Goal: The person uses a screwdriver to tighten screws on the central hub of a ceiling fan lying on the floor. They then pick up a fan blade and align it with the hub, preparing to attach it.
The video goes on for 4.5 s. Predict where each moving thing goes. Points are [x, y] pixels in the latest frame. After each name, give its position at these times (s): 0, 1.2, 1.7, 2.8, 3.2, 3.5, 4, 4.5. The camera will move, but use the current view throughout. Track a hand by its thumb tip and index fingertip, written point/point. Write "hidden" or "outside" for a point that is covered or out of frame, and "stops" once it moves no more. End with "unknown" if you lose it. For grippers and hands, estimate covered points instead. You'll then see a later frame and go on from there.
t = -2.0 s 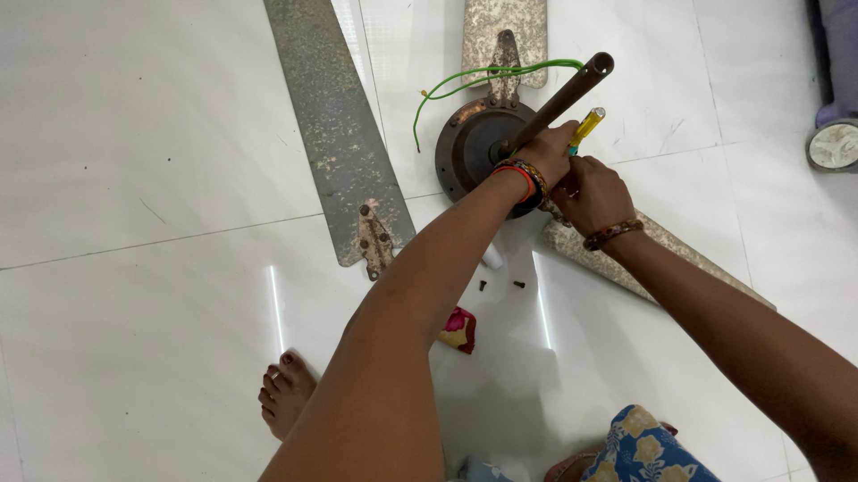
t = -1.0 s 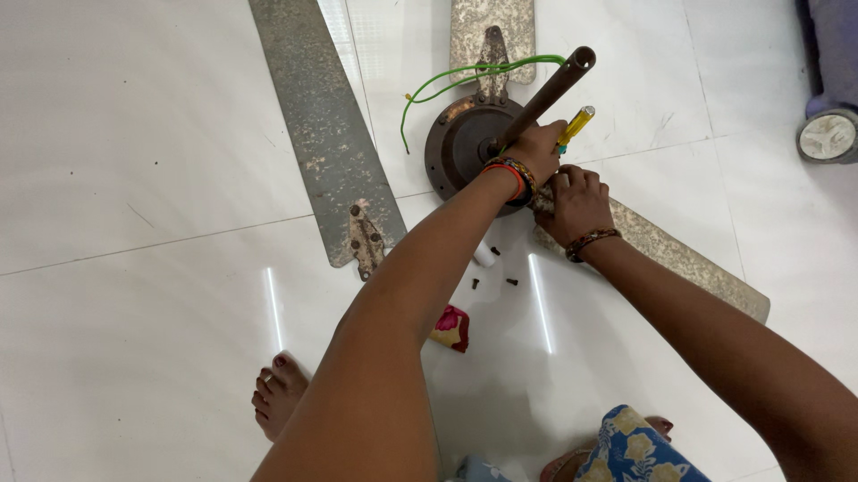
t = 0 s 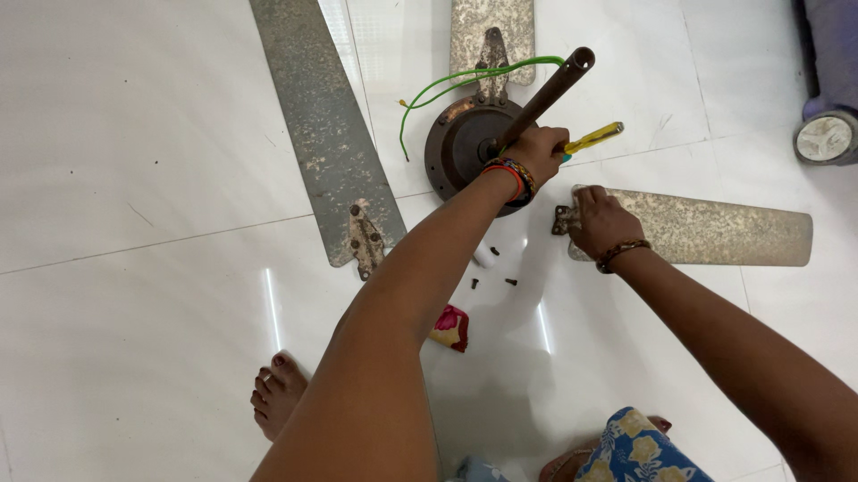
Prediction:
yellow-handled screwdriver: [590, 139] [652, 227] [640, 228] [626, 231] [625, 211] [586, 188] [553, 172] [553, 170]
dark brown fan motor hub with downrod: [481, 153] [513, 153] [503, 144] [491, 154] [484, 153] [481, 151] [476, 149] [473, 149]
speckled beige fan blade: [685, 228] [712, 204] stops
speckled beige fan blade: [492, 31] outside outside [691, 239] stops
left hand: [564, 157]/[562, 154] [513, 107]/[501, 101] [492, 122]/[491, 104] [488, 139]/[477, 124] [471, 150]/[461, 154] [470, 141]/[461, 142] [473, 134]/[464, 128] [472, 135]/[463, 130]
right hand: [571, 226]/[578, 192] [647, 236]/[648, 234] [631, 240]/[640, 244] [619, 239]/[629, 243] [621, 224]/[623, 213] [584, 198]/[587, 186] [547, 182]/[552, 172] [552, 183]/[550, 168]

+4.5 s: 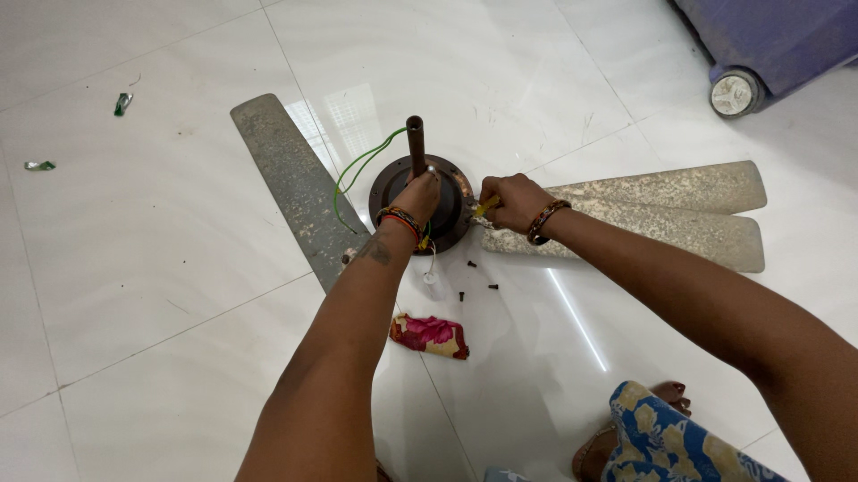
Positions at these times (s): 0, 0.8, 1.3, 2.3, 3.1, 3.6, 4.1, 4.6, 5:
dark brown fan motor hub with downrod: [421, 205] [423, 204] [422, 206] [422, 208] [427, 204] [426, 202] [430, 198] [438, 200] [441, 193]
speckled beige fan blade: [623, 234] [623, 234] [623, 234] [623, 234] [623, 234] [623, 234] [580, 251] [562, 258] [562, 258]
left hand: [417, 194]/[409, 192] [419, 197]/[411, 200] [418, 200]/[411, 199] [418, 201]/[412, 198] [421, 199]/[414, 198] [428, 200]/[418, 204] [449, 198]/[433, 200] [467, 200]/[448, 193] [472, 195]/[453, 195]
right hand: [489, 216]/[485, 204] [492, 218]/[487, 204] [491, 217]/[484, 204] [475, 220]/[485, 208] [489, 219]/[491, 219] [483, 223]/[487, 223] [497, 209]/[502, 220] [505, 223]/[517, 223] [517, 210]/[512, 197]

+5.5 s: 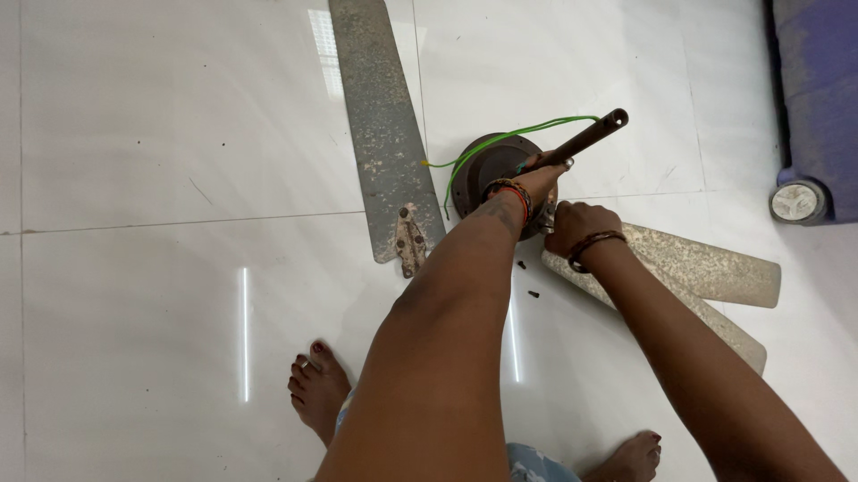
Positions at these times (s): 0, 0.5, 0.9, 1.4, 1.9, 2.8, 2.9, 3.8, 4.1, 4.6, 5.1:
left hand: [537, 140]/[547, 164] [535, 141]/[545, 162] [548, 135]/[553, 160] [534, 183]/[523, 170] [532, 181]/[520, 172] [531, 185]/[519, 172] [531, 184]/[519, 171] [536, 176]/[521, 165] [535, 182]/[520, 171] stops
right hand: [551, 237]/[567, 224] [569, 208]/[575, 204] [573, 209]/[587, 211] [574, 214]/[585, 210] [575, 213]/[588, 212] [582, 212]/[589, 200] [583, 211]/[589, 202] [582, 209]/[594, 208] [577, 201]/[598, 213] [570, 203]/[597, 213] [573, 210]/[586, 201]

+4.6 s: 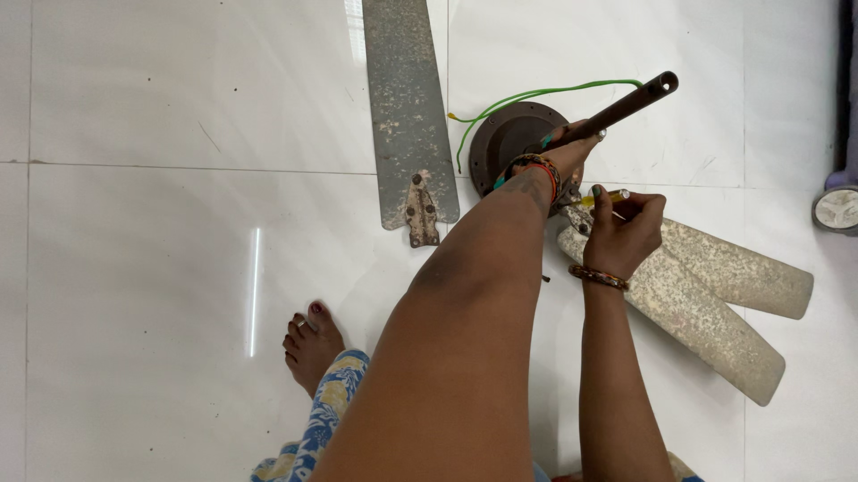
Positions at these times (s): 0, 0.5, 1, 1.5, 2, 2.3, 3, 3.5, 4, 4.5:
left hand: [559, 166]/[546, 152] [561, 163]/[547, 156] [564, 166]/[550, 154] [561, 168]/[547, 159] [560, 175]/[547, 156] [546, 153]/[547, 145] [553, 165]/[547, 151] [550, 159]/[547, 145] [559, 174]/[546, 154] [571, 118]/[577, 146]
right hand: [597, 187]/[625, 199] [600, 194]/[615, 185] [598, 185]/[620, 189] [606, 193]/[614, 186] [600, 185]/[614, 179] [596, 186]/[618, 184] [603, 192]/[608, 179] [599, 183]/[622, 188] stops

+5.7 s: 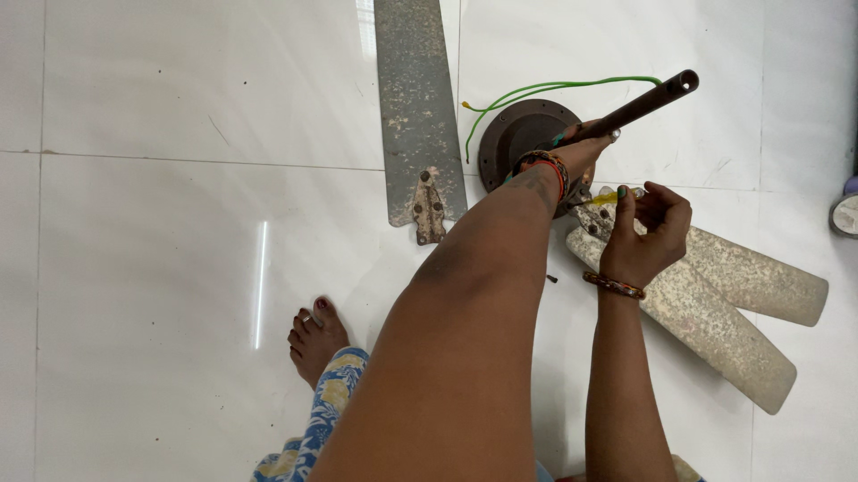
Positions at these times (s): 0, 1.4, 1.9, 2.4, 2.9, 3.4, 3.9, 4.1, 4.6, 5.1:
dark brown fan motor hub with downrod: [534, 155] [528, 166] stops
teal-handled hand tool: [556, 139] hidden hidden hidden [593, 212] hidden hidden hidden hidden hidden
left hand: [561, 142]/[568, 139] [541, 163]/[528, 162] [532, 161]/[521, 162] [533, 169]/[523, 168] [590, 211]/[607, 196] [586, 216]/[592, 205] [586, 200]/[592, 195] [588, 197]/[595, 192] [575, 197]/[586, 199] [575, 211]/[574, 207]
right hand: [624, 188]/[644, 191] [628, 193]/[637, 188] [608, 202]/[621, 198] [613, 199]/[626, 197] [611, 210]/[611, 191] [610, 235]/[615, 202] [592, 205]/[607, 178] [590, 206]/[607, 193] [600, 202]/[616, 196] [595, 214]/[606, 186]

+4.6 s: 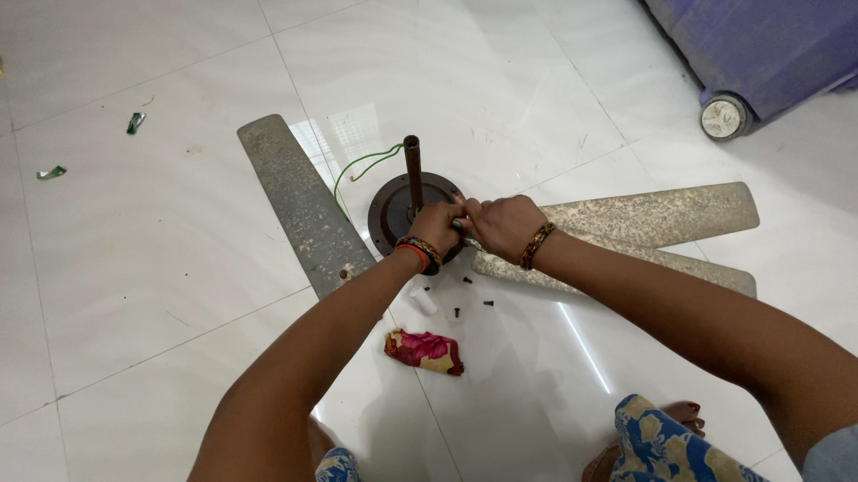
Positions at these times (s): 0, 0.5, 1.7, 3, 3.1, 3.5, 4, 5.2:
left hand: [457, 226]/[469, 223] [464, 238]/[462, 234] [464, 236]/[471, 226] [464, 242]/[466, 233] [464, 239]/[460, 229] [451, 239]/[449, 227] [460, 241]/[460, 233] [457, 239]/[454, 234]
right hand: [462, 225]/[480, 212] [471, 235]/[470, 208] [466, 236]/[472, 207] [548, 308]/[516, 234] [547, 309]/[515, 234] stops

